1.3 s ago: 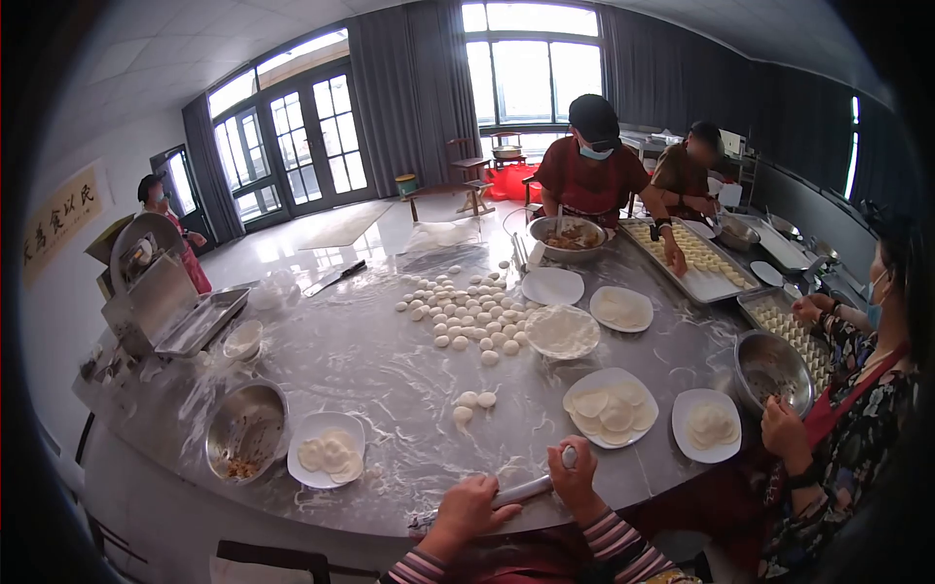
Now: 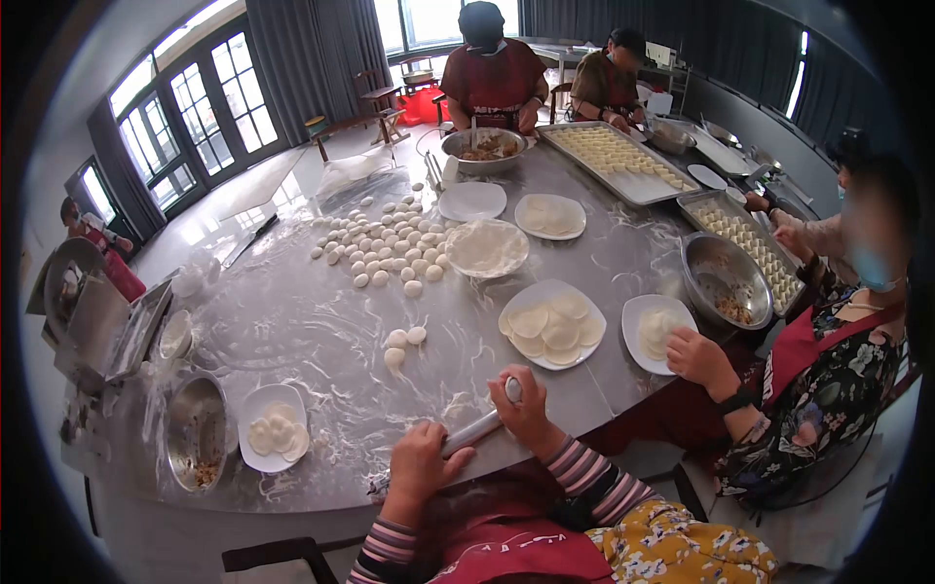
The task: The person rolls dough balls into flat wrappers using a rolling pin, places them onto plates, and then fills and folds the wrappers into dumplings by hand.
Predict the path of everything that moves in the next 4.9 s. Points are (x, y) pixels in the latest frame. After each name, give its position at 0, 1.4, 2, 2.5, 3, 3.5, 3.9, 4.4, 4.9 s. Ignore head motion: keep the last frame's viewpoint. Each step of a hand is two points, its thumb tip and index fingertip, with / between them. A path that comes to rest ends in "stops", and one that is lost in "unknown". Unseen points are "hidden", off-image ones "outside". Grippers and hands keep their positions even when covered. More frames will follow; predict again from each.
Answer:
right hand: (491, 383)/(504, 375) (493, 402)/(503, 389) (490, 398)/(503, 388) (489, 389)/(502, 379) (488, 388)/(501, 378) (489, 387)/(502, 377) (491, 377)/(504, 367) stops

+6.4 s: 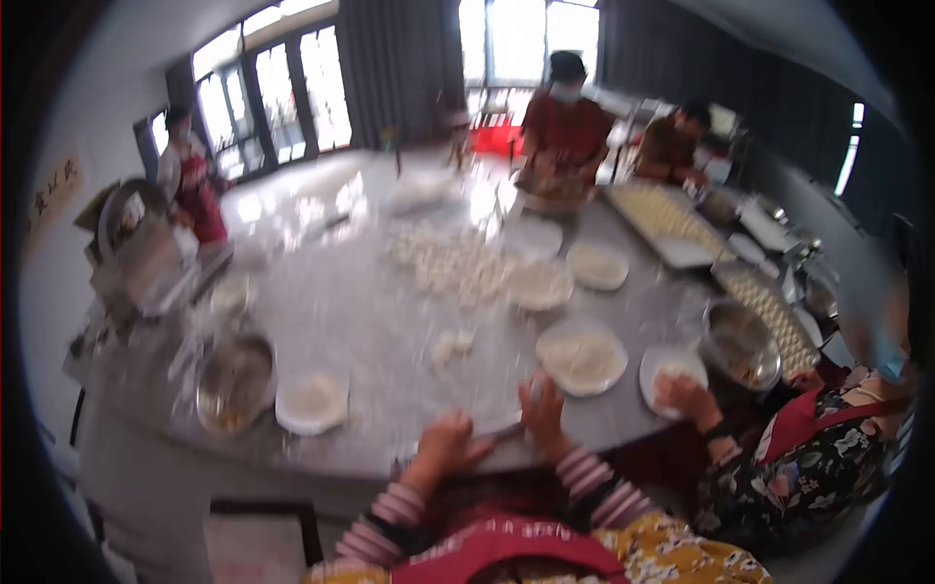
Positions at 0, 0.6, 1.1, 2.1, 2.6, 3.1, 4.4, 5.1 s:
metal rolling pin with knob handle: (497, 432) (494, 425) (472, 435) (470, 439) (473, 435) (476, 435) (471, 436) (470, 440)
small dough ball: (441, 355) (441, 355) (441, 356) (438, 365) (441, 380) hidden (448, 343) (438, 383)
small dough ball: (446, 342) (446, 342) (446, 342) (446, 342) (446, 342) (462, 347) (442, 378) (442, 378)
left hand: (492, 444)/(466, 433) (489, 434)/(468, 426) (438, 358)/(428, 358) (439, 361)/(441, 356) (448, 371)/(448, 369) (469, 346)/(464, 338) (448, 339)/(439, 336) (439, 376)/(446, 376)

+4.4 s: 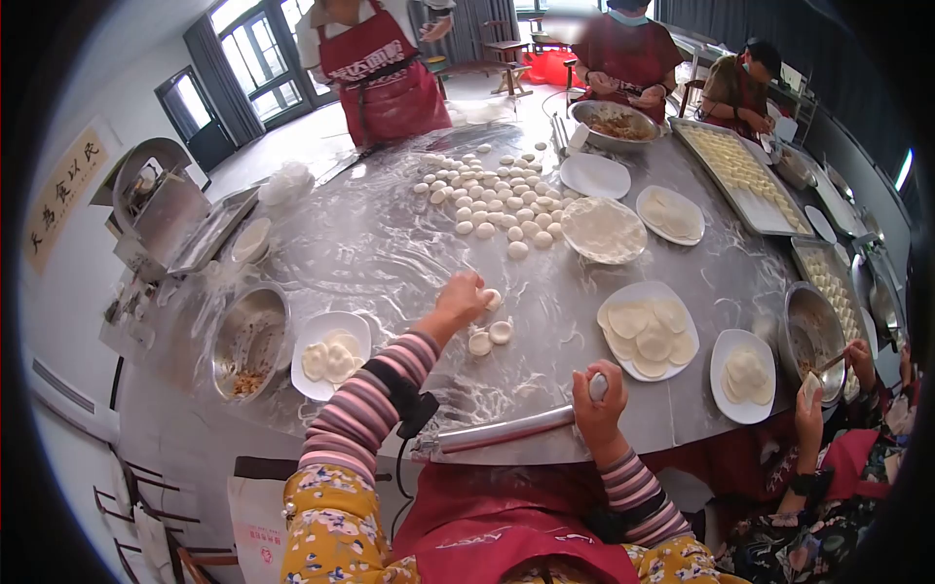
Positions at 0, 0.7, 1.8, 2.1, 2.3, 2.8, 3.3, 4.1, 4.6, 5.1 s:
metal rolling pin with knob handle: (507, 429) (505, 433) (530, 427) (540, 423) (545, 421) (548, 424) (554, 424) (539, 421) stops
small dough ball: (491, 299) (470, 359) (494, 396) (505, 406) (506, 406) (508, 406) (510, 406) hidden hidden hidden
left hand: (491, 295)/(480, 289) (474, 349)/(483, 348) (499, 388)/(502, 394) (502, 393)/(499, 396) (499, 399)/(494, 394) (503, 394)/(503, 395) (504, 390)/(500, 382) (502, 388)/(498, 381) (503, 385)/(499, 382) (495, 385)/(494, 379)
right hand: (577, 374)/(594, 368) (580, 375)/(594, 372) (573, 374)/(586, 367) (570, 373)/(586, 364) (569, 374)/(589, 365) (571, 376)/(590, 366) (572, 378)/(589, 369) (567, 380)/(583, 376) (586, 366)/(597, 362) (591, 358)/(602, 356)

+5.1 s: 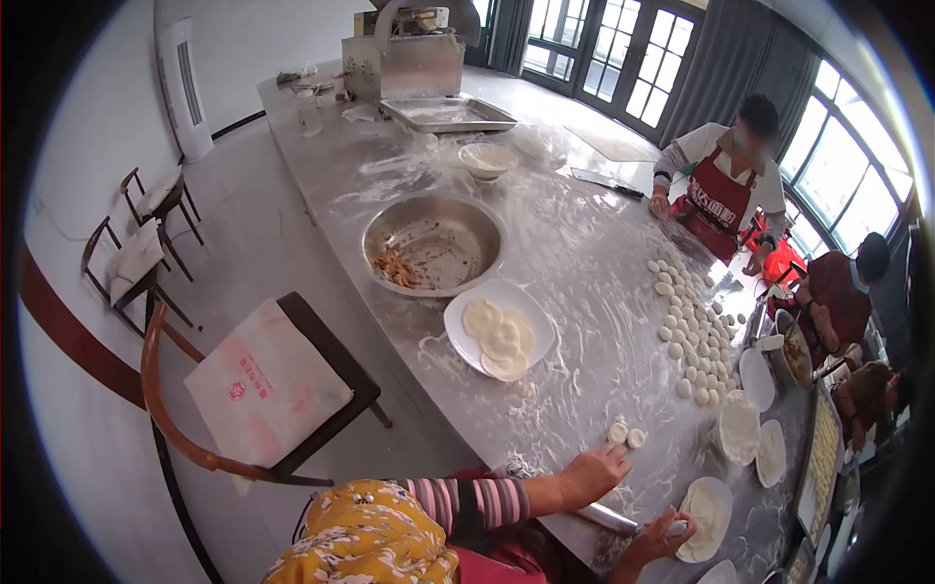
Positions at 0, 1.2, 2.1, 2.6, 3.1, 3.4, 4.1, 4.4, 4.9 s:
metal rolling pin with knob handle: (602, 515) (580, 504) (602, 517) stops
left hand: (613, 477)/(616, 472) (415, 268)/(413, 278) (621, 500)/(626, 480) (609, 490)/(609, 468) (620, 486)/(622, 473) stops

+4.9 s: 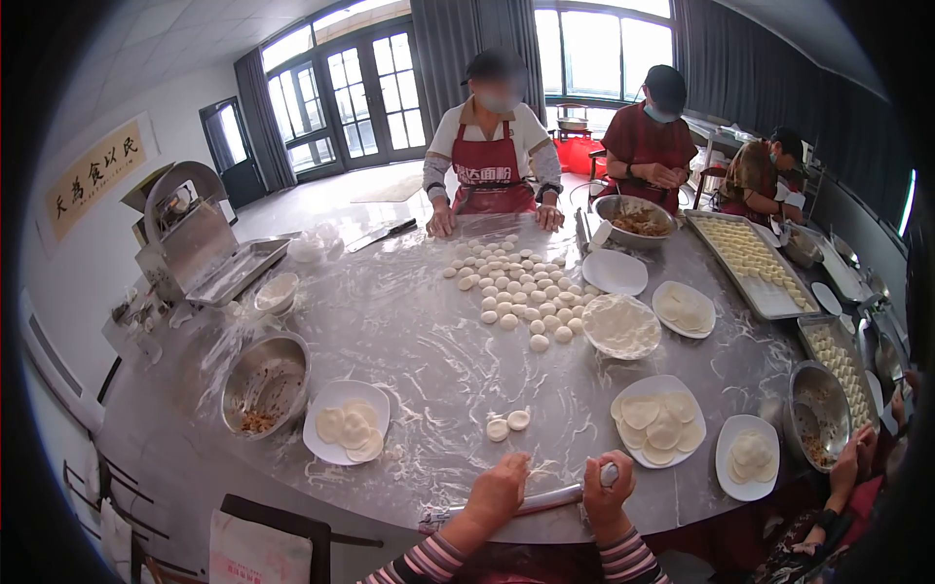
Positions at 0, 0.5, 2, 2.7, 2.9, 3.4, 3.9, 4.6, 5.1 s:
empty white plate: hidden hidden hidden (830, 244) (830, 244) (830, 244) (830, 244) (830, 244) (732, 256)

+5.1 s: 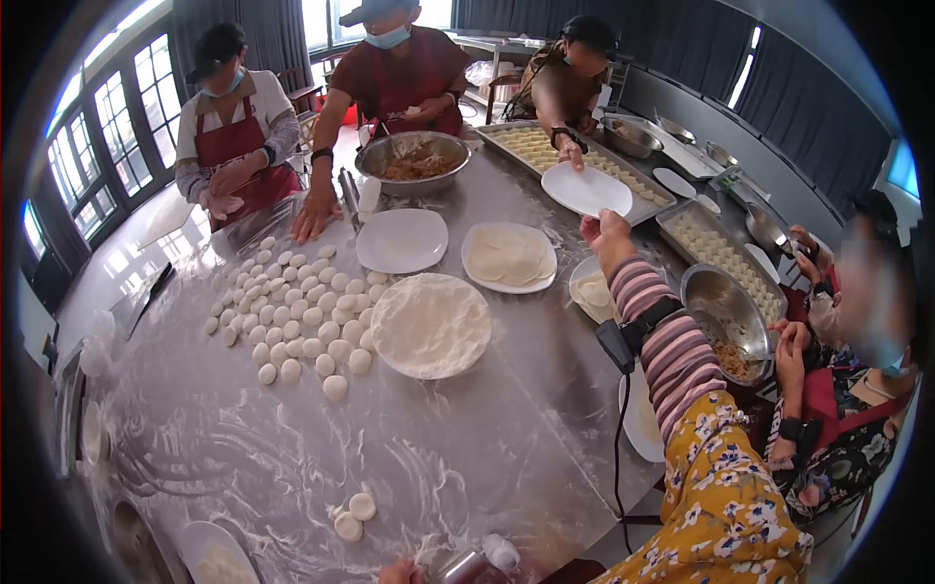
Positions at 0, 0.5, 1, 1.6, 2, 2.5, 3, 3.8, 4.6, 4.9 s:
metal rolling pin with knob handle: (462, 568) (462, 568) (462, 568) (462, 568) (462, 568) (462, 568) (462, 568) (462, 568) outside outside
white plate of dough wrappers: (590, 289) (590, 289) (590, 289) (616, 285) (617, 269) (622, 268) (605, 232) (638, 210) stops
empty white plate: (586, 190) (550, 420) (523, 424) stops
left hand: (416, 576)/(411, 563) (418, 574)/(412, 563) (419, 574)/(412, 563) (417, 571)/(411, 558) (417, 571)/(412, 562) (416, 572)/(411, 561) (418, 573)/(413, 561) (409, 571)/(406, 565) (399, 571)/(391, 566) (402, 567)/(396, 560)
right hand: (600, 206)/(594, 209) (604, 396)/(603, 401) (604, 341)/(601, 343) (624, 315)/(622, 311) (624, 287)/(625, 282) (631, 275)/(632, 272) (614, 255)/(616, 243) (547, 511)/(526, 488) (509, 580)/(521, 575) (493, 569)/(504, 571)

